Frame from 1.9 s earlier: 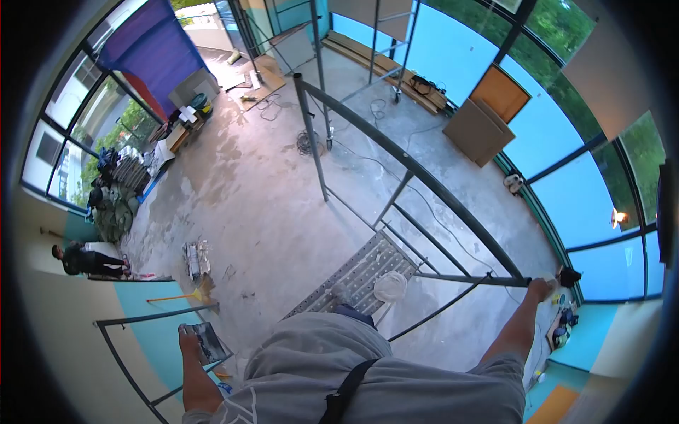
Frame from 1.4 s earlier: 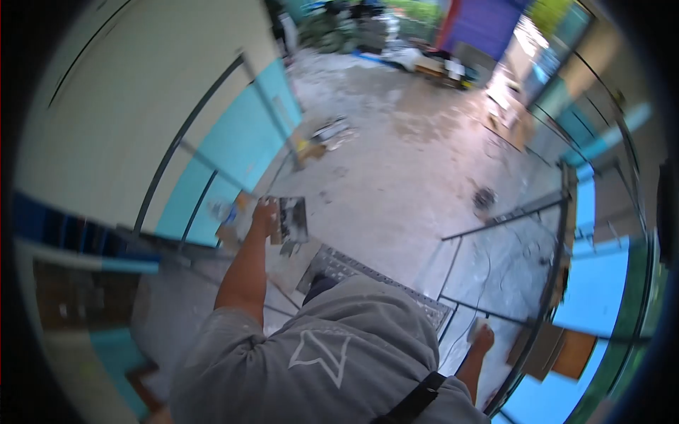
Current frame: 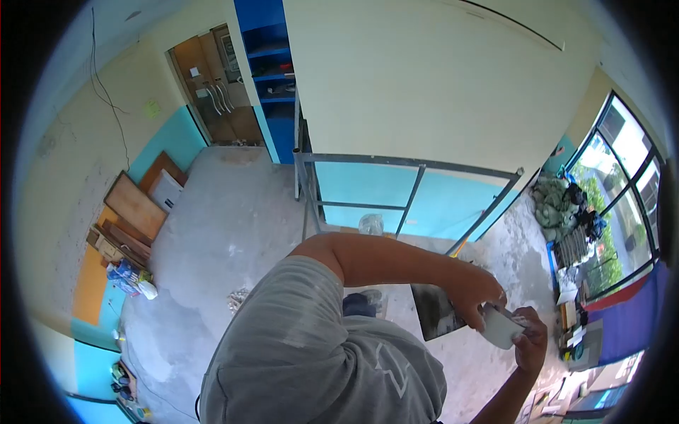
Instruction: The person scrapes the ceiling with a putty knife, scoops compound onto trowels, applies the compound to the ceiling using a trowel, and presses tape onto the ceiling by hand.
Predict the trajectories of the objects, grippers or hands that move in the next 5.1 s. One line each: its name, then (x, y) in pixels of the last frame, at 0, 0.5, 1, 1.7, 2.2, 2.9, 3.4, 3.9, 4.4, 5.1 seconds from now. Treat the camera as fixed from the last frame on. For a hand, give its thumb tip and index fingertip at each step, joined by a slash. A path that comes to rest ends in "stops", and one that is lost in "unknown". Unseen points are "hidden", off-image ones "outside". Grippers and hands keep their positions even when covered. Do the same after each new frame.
metal plastering trowel with wooden handle: (439, 308) (517, 114) outside outside outside outside outside (524, 152) (477, 244) (452, 197)
roll of white mesh tape: (501, 328) (577, 169) hidden hidden hidden hidden (560, 30) (563, 155) (470, 287) (472, 242)
left hand: (475, 325)/(496, 310) (542, 175)/(556, 167) unknown
right hand: (515, 341)/(516, 317) (612, 193)/(614, 185) unknown

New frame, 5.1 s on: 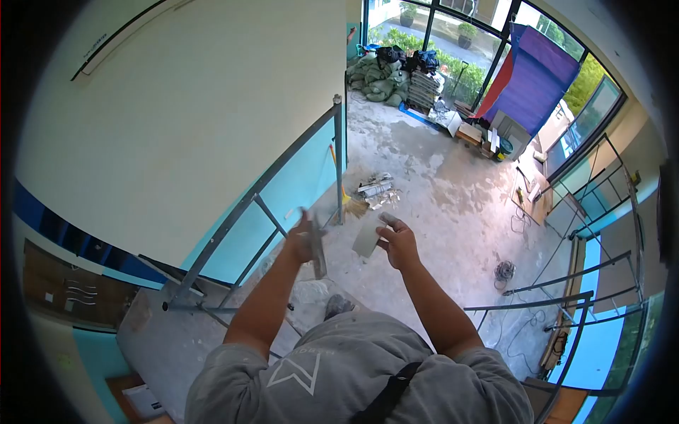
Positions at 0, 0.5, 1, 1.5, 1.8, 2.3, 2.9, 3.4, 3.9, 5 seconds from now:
metal plastering trowel with wooden handle: (316, 245) (286, 233) (270, 202) (252, 202) (245, 203) (215, 246) (158, 302) (152, 299) (147, 302) (147, 302)
roll of white mesh tape: (369, 235) (336, 229) (310, 225) (306, 215) (291, 221) (294, 233) (280, 242) (255, 244) (217, 247) (158, 279)
left hand: (305, 213)/(323, 226) (293, 242)/(294, 235) (305, 244)/(316, 232) (286, 232)/(294, 224) (296, 239)/(306, 229) (225, 240)/(223, 243) (174, 314)/(167, 318) (163, 320)/(170, 323) (272, 259)/(269, 250) (181, 284)/(177, 282)
right hand: (380, 231)/(380, 216) (360, 234)/(362, 214) (337, 236)/(336, 212) (337, 228)/(340, 204) (325, 234)/(326, 207) (341, 233)/(342, 209) (327, 234)/(327, 215) (307, 235)/(308, 216) (277, 233)/(281, 215) (281, 222)/(281, 213)

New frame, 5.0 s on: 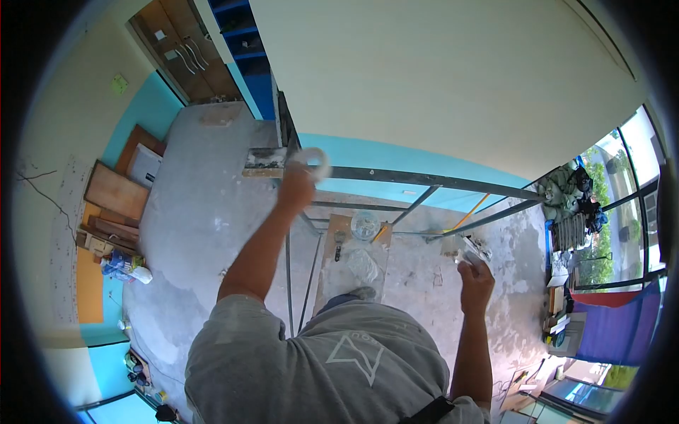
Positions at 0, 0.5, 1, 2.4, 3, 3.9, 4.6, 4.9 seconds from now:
roll of white mesh tape: (309, 165) (261, 152) (270, 157) hidden hidden hidden hidden hidden
left hand: (313, 180)/(310, 173) (268, 164)/(263, 160) (514, 233)/(531, 177) unknown
right hand: (463, 265)/(468, 256) (508, 305)/(508, 290) (588, 305)/(594, 284) unknown

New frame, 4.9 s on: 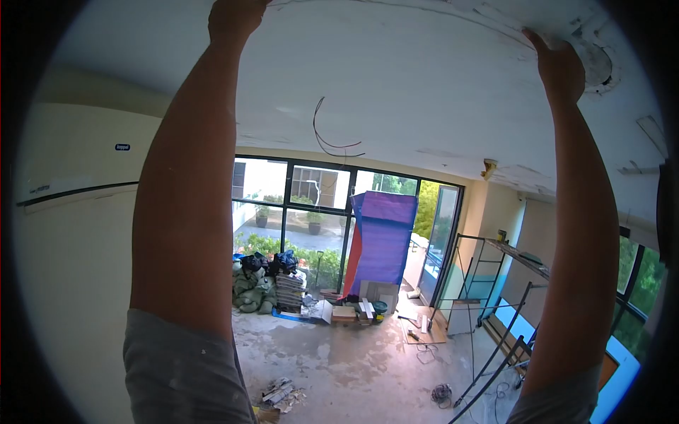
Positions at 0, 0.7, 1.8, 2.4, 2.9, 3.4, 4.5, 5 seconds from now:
strip of white mesh tape: (403, 4) (396, 2) (394, 2) (410, 5) (404, 4) (406, 6) (417, 7) (409, 5)
left hand: outside (250, 4)/outside (252, 14)/(244, 10) (379, 2)/outside outside (309, 3)/outside (286, 31)/(277, 13) (263, 29)/(242, 8)
right hand: (525, 31)/(555, 51) (520, 24)/(545, 48) (518, 28)/(537, 49) (467, 7)/(502, 22) (467, 11)/(502, 24) (492, 16)/(524, 30) (551, 49)/(572, 68) (583, 73)/(580, 61)

